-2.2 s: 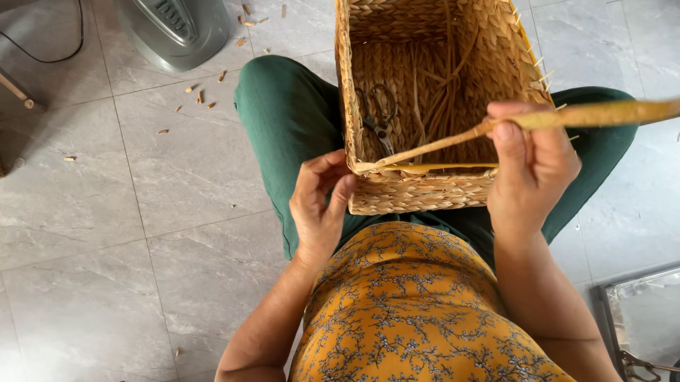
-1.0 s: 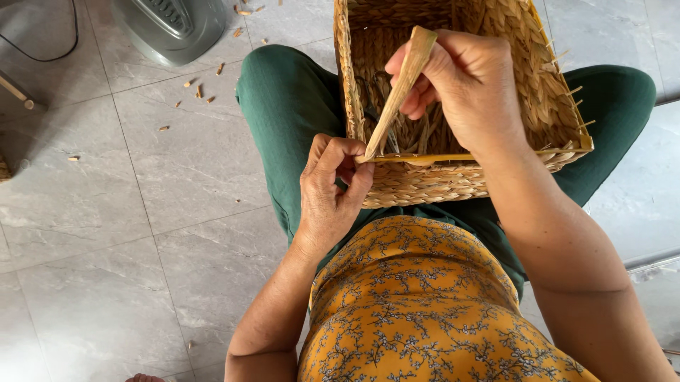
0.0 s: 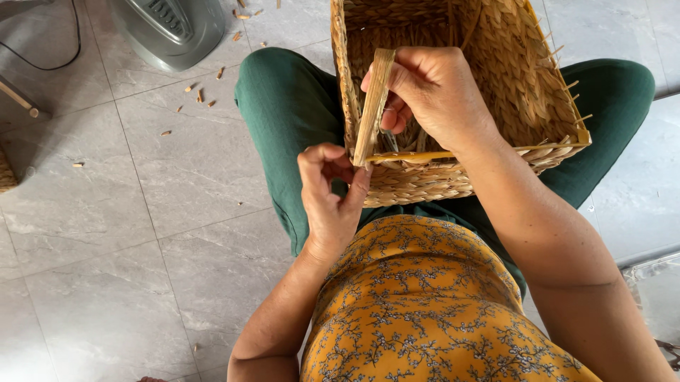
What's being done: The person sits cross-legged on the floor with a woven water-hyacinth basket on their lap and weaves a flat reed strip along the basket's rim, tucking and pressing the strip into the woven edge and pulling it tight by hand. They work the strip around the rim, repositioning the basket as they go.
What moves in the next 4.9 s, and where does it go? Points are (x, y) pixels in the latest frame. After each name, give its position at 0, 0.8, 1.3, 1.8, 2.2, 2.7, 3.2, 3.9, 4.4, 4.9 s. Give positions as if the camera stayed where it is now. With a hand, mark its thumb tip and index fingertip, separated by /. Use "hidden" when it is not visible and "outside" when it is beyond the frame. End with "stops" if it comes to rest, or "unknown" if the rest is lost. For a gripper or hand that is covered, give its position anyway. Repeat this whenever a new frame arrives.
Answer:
woven water-hyacinth basket: (450, 85) (486, 86) (474, 83) (470, 79) (476, 79) (476, 74) (476, 81) (466, 86) stops
flat reed strip: (377, 85) (391, 111) (384, 109) (407, 228) (423, 223) (451, 232) (403, 51) (405, 76) (400, 86) (385, 97)
left hand: (367, 166)/(339, 154) (381, 184)/(370, 167) (376, 155)/(373, 150) (374, 148)/(371, 144) (377, 149)/(373, 139) (390, 146)/(398, 128) (391, 141)/(396, 141) (394, 147)/(388, 142) (391, 150)/(379, 143) (390, 155)/(377, 142)
right hand: (381, 67)/(369, 84) (413, 87)/(408, 61) (388, 176)/(387, 170) (428, 284)/(423, 281) (400, 220)/(397, 203) (439, 235)/(430, 221) outside (416, 65)/(416, 75) (411, 78)/(409, 84) (395, 89)/(394, 98)

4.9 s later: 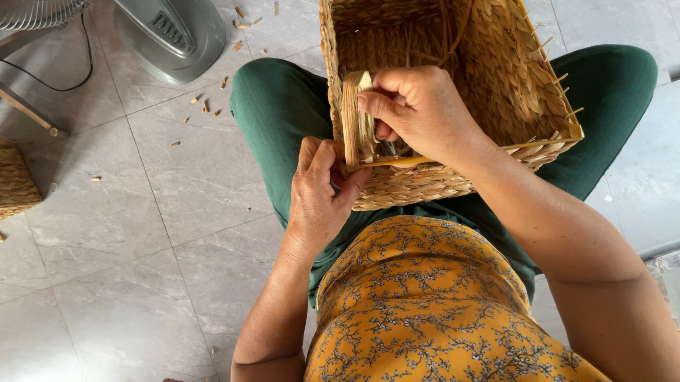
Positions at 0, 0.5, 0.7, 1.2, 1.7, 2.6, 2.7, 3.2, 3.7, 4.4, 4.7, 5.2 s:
woven water-hyacinth basket: (440, 87) (438, 90) (437, 91) (429, 92) (424, 92) (415, 131) (410, 141) (401, 127) (402, 133) (402, 144) (397, 142) (388, 147)
flat reed strip: (354, 106) (350, 117) (354, 122) (352, 134) (393, 257) (372, 282) (377, 234) (345, 124) (341, 146) (336, 168) (338, 171) (350, 255)
left hand: (369, 170)/(351, 157) (363, 173)/(348, 158) (365, 179)/(350, 155) (344, 160)/(341, 164) (345, 152)/(340, 157) (353, 212)/(356, 184) (355, 217)/(351, 192) (346, 194)/(336, 187) (343, 197)/(336, 189) (343, 205)/(334, 194) (337, 199)/(329, 196) (334, 200)/(319, 189)
right hand: (363, 96)/(365, 106) (357, 114)/(360, 123) (367, 124)/(370, 115) (365, 207)/(365, 202) (401, 218)/(375, 209) (355, 266)/(343, 255) (341, 231)/(333, 221) (354, 103)/(347, 96) (337, 130)/(337, 132) (346, 165)/(352, 163) (351, 223)/(346, 214) (369, 307)/(370, 302)

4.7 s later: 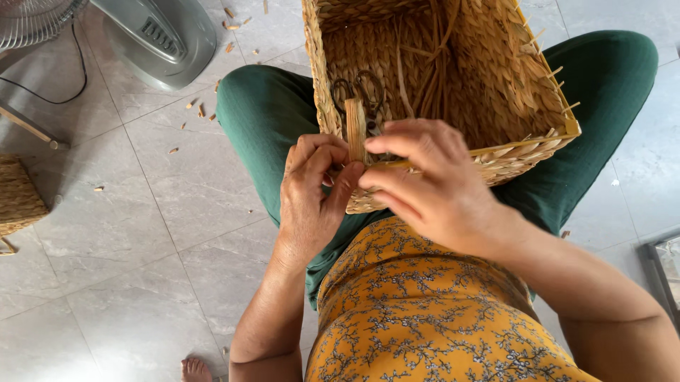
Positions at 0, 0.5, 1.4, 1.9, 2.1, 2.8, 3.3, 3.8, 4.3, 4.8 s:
woven water-hyacinth basket: (429, 87) (419, 94) (407, 99) (411, 102) (402, 105) (404, 106) (400, 111) (397, 110) (395, 111) (387, 113)
flat reed strip: (356, 129) (377, 234) (374, 273) (321, 106) (338, 119) (343, 137) (342, 154) (349, 188) (377, 238) (379, 254)
left hand: (356, 166)/(346, 163) (352, 168)/(334, 155) (333, 177)/(346, 170) (348, 171)/(349, 174) (344, 186)/(345, 180) (353, 187)/(339, 178) (342, 187)/(336, 179) (336, 171)/(333, 172) (337, 165)/(336, 166) (333, 186)/(334, 180)
right hand: (376, 193)/(370, 179) (405, 296)/(406, 289) (370, 263)/(360, 252) (318, 86)/(290, 53) (355, 89)/(343, 83) (348, 114)/(336, 115) (361, 150)/(353, 114) (349, 247)/(354, 240) (378, 218)/(357, 213) (371, 251)/(364, 243)

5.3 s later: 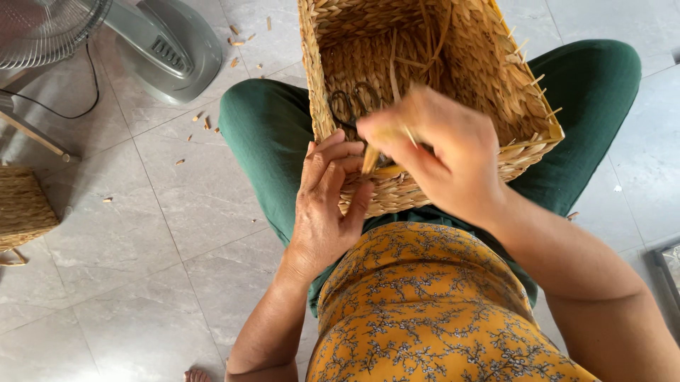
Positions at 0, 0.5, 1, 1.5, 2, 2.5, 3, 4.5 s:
woven water-hyacinth basket: (420, 91) (419, 96) (416, 96) (413, 104) (411, 103) (408, 101) (407, 105) (386, 126)
flat reed strip: (374, 149) (359, 126) (353, 137) (357, 148) (358, 149) (357, 152) (356, 155) (369, 166)
right hand: (375, 135)/(371, 123) (365, 101)/(357, 92) (358, 112)/(344, 111) (357, 130)/(346, 130) (362, 130)/(354, 129) (363, 150)/(358, 146) (370, 148)/(360, 129) (379, 191)/(386, 193)

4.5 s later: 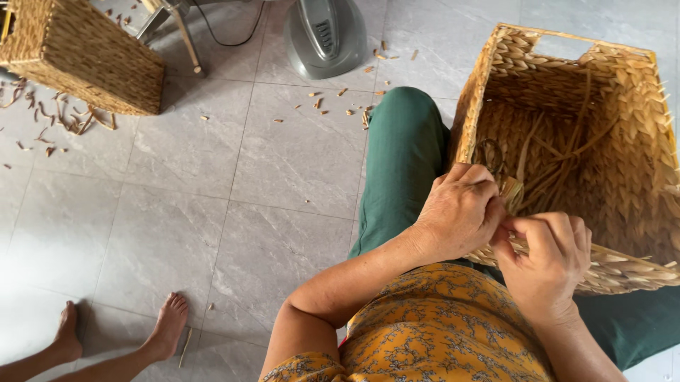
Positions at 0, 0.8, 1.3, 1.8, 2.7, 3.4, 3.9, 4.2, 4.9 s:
woven water-hyacinth basket: (568, 159) (542, 165) (571, 163) (579, 181) (568, 174) (553, 187) (550, 187) (547, 190) (543, 189)
flat reed strip: (510, 194) (492, 197) (469, 299) (495, 323) (490, 177) (457, 224) (440, 230) (424, 232) (434, 247)
left hand: (499, 203)/(491, 200) (481, 211)/(474, 205) (467, 224)/(459, 216) (444, 252)/(466, 241) (438, 247)/(433, 237) (433, 268)/(416, 246) (422, 271)/(410, 246) (416, 276)/(402, 249) (416, 271)/(405, 245)
right hand: (499, 227)/(511, 232) (480, 237)/(493, 230) (481, 332)/(480, 314) (484, 359)/(494, 345) (539, 146)/(523, 124) (478, 212)/(462, 196) (465, 232)/(452, 206) (451, 237)/(447, 206) (444, 264)/(430, 242)

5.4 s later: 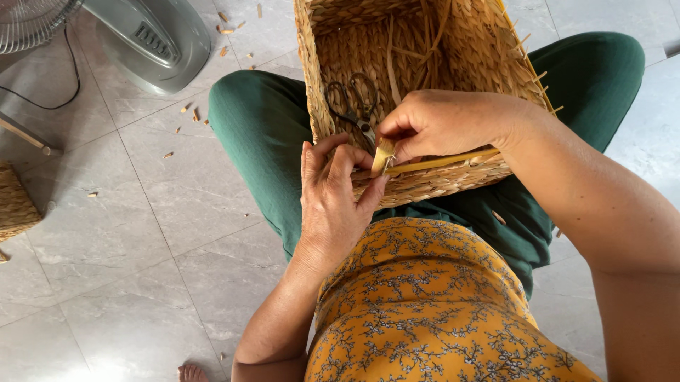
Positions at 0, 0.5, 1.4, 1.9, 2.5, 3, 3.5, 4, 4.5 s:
flat reed strip: (382, 155) (378, 158) (377, 150) (381, 152) (404, 184) (408, 203) (398, 123) (405, 143) (411, 181)
left hand: (381, 177)/(364, 163) (379, 177)/(361, 160) (370, 170)/(364, 165) (375, 157)/(363, 158) (377, 162)/(369, 157) (361, 171)/(378, 161) (382, 159)/(374, 160) (386, 156)/(378, 161) (384, 175)/(389, 165)
right hand: (397, 164)/(395, 160) (396, 161)/(385, 155) (410, 153)/(413, 129) (386, 188)/(394, 184) (401, 198)/(401, 189) (414, 225)/(404, 218) (391, 104)/(391, 99) (423, 186)/(421, 145) (417, 188)/(409, 189)

